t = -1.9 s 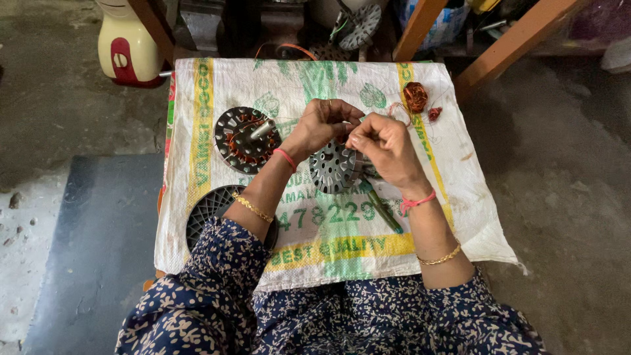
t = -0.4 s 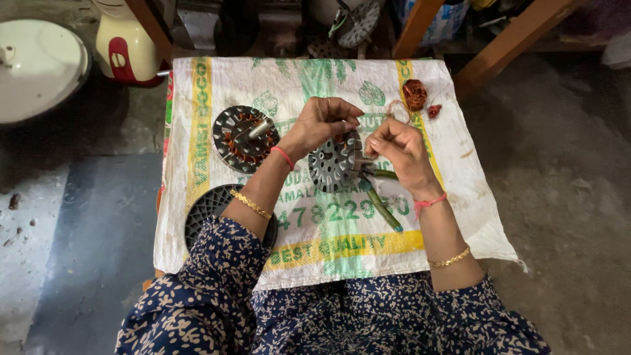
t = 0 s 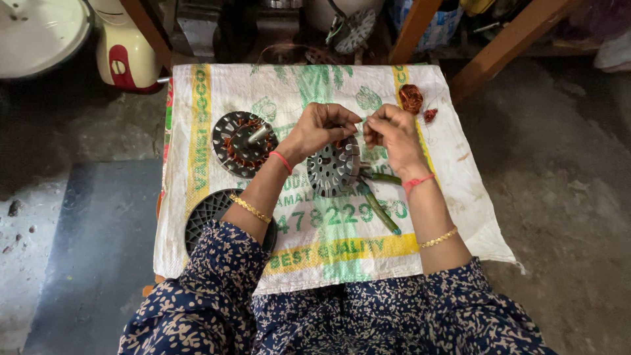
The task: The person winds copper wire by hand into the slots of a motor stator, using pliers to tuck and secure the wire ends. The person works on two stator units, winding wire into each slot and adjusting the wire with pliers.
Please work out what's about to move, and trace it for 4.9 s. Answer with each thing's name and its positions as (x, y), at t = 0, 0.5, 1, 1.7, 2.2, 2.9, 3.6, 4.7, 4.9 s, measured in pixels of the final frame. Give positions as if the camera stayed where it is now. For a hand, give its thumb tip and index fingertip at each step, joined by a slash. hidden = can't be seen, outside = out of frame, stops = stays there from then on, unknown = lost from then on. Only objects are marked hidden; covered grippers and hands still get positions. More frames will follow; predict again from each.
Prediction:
thin copper wire strand: (363, 120) (366, 122) (352, 114) (352, 118) (354, 120) (360, 130) (348, 131) (352, 126) (340, 138)
left hand: (350, 131)/(358, 122) (353, 133)/(359, 126) (358, 135)/(354, 131) (336, 98)/(354, 110) (351, 129)/(357, 119) (353, 144)/(348, 145) (342, 140)/(341, 137) stops
right hand: (374, 122)/(373, 127) (380, 101)/(381, 105) (352, 100)/(355, 105) (354, 127)/(354, 130) (352, 117)/(353, 120) (363, 117)/(364, 119) (350, 121)/(350, 127) (367, 114)/(360, 114) (345, 144)/(344, 138)

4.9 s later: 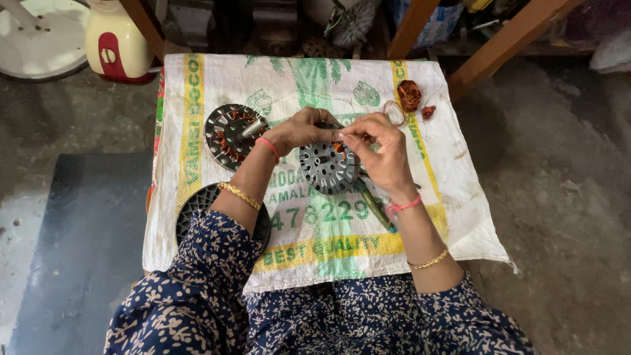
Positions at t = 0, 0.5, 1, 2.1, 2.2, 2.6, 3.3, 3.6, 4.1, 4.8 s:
grey slotted stator with one copper coil: (329, 163) (333, 171) (333, 171) (332, 155) (332, 153) (324, 150) (307, 143) (317, 137) (320, 133) (324, 137)
thin copper wire strand: (340, 133) (360, 139) (364, 135) (360, 132) (358, 129) (341, 117) (338, 111) (355, 115) (344, 130) (349, 117)
left hand: (342, 138)/(340, 132) (349, 150)/(347, 146) (351, 151)/(350, 147) (347, 157)/(337, 111) (350, 159)/(342, 99) (336, 170)/(336, 114) (306, 154)/(331, 110) (315, 134)/(335, 122) (327, 125)/(336, 114) (330, 137)/(342, 126)
right hand: (345, 139)/(344, 134) (364, 132)/(364, 147) (369, 126)/(366, 140) (373, 101)/(366, 109) (376, 98)/(368, 105) (356, 95)/(349, 102) (343, 105)/(337, 116) (366, 96)/(358, 106) (345, 136)/(350, 130) (352, 118)/(356, 118)

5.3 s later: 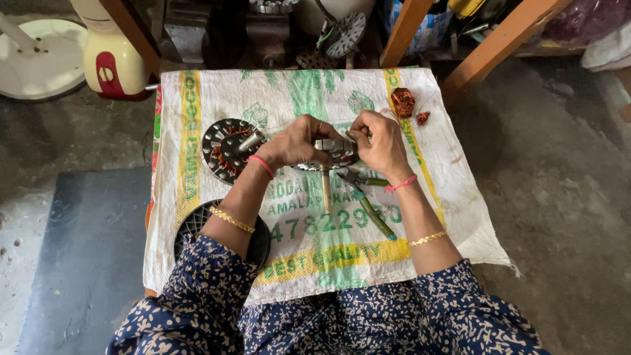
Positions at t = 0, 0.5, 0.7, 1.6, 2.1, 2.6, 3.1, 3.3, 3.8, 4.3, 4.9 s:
grey slotted stator with one copper coil: (324, 154) (328, 173) (325, 174) (323, 181) stops
thin copper wire strand: (347, 133) (346, 150) (338, 144) (363, 126) hidden hidden hidden hidden (342, 176) (339, 178) (350, 165)
left hand: (331, 167)/(342, 148) (335, 176)/(342, 150) (330, 182)/(339, 137) (329, 208)/(347, 152) (334, 189)/(328, 142) (330, 183)/(313, 153) (335, 175)/(324, 161) (334, 172)/(331, 162) stops
right hand: (355, 131)/(356, 130) (357, 147)/(361, 145) (344, 139)/(349, 139) (389, 61)/(373, 81) (361, 158)/(347, 149) (358, 165)/(338, 159) (349, 171)/(337, 157) (350, 172)/(341, 157) (342, 189)/(352, 178) (336, 193)/(343, 183) (351, 167)/(357, 156)

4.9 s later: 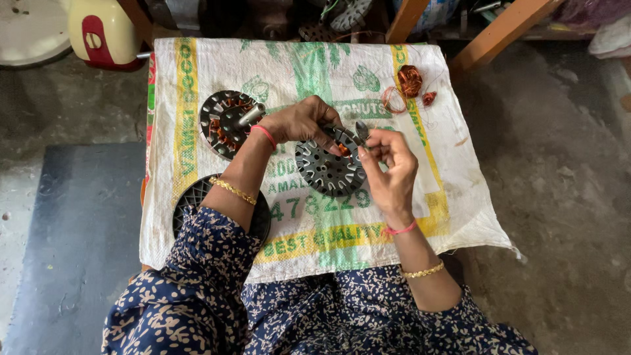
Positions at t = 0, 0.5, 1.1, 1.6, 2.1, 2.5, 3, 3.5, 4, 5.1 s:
thin copper wire strand: (361, 147) (352, 152) (352, 168) (366, 136) (348, 159) (346, 159) (347, 160) (359, 149) (356, 160) (340, 107)
right hand: (361, 149)/(368, 138) (356, 151)/(360, 150) (359, 168)/(359, 170) (372, 131)/(375, 133) (347, 163)/(356, 162) (350, 166)/(355, 163) (347, 166)/(354, 166) (365, 153)/(376, 137) (365, 149)/(363, 155) (346, 104)/(343, 94)

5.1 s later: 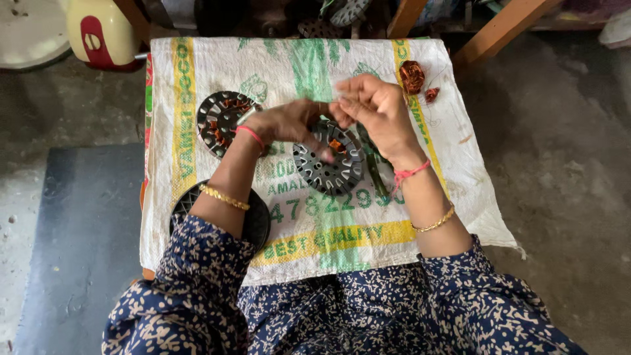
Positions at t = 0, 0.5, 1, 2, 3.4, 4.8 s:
grey slotted stator with one copper coil: (328, 158) (328, 156) (332, 141) (323, 144) (319, 144) (334, 145)
thin copper wire strand: (335, 104) hidden hidden (331, 142) (332, 146) hidden
left hand: (328, 158)/(341, 128) (328, 157)/(317, 135) (320, 148)/(336, 104) (312, 170)/(349, 110) (303, 165)/(344, 110) (331, 164)/(344, 111)
right hand: (341, 101)/(338, 91) (334, 170)/(341, 163) (308, 164)/(335, 156) (334, 144)/(336, 139) (337, 147)/(340, 143) (359, 145)/(358, 134)

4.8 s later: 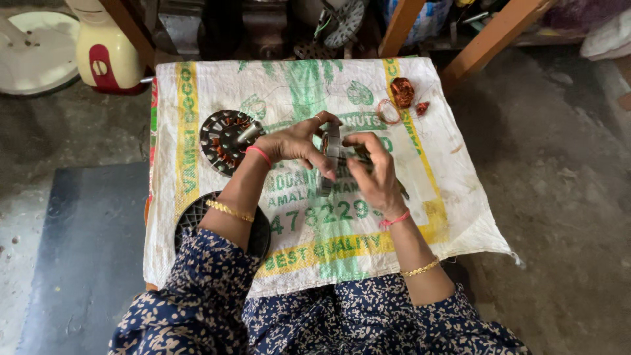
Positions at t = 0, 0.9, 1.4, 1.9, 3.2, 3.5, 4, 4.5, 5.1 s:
grey slotted stator with one copper coil: (329, 158) (342, 164) (340, 164) (341, 166) (342, 168) (342, 168) (345, 162) (345, 166) (340, 168)
thin copper wire strand: hidden (348, 119) (347, 112) (352, 112) (341, 126) (354, 126) (356, 119) (355, 114) (330, 131)
left hand: (326, 175)/(338, 125) (346, 111)/(350, 128) (346, 106)/(352, 126) (350, 109)/(350, 131) (339, 101)/(347, 111) (351, 118)/(361, 115) (356, 204)/(358, 119) (356, 208)/(361, 119) (353, 210)/(361, 131)
right hand: (352, 156)/(351, 146) (343, 171)/(347, 169) (340, 172)/(344, 166) (345, 168)/(348, 163) (346, 143)/(342, 137) (354, 135)/(352, 140) (358, 121)/(354, 127) (358, 117)/(353, 123) (339, 132)/(333, 135)

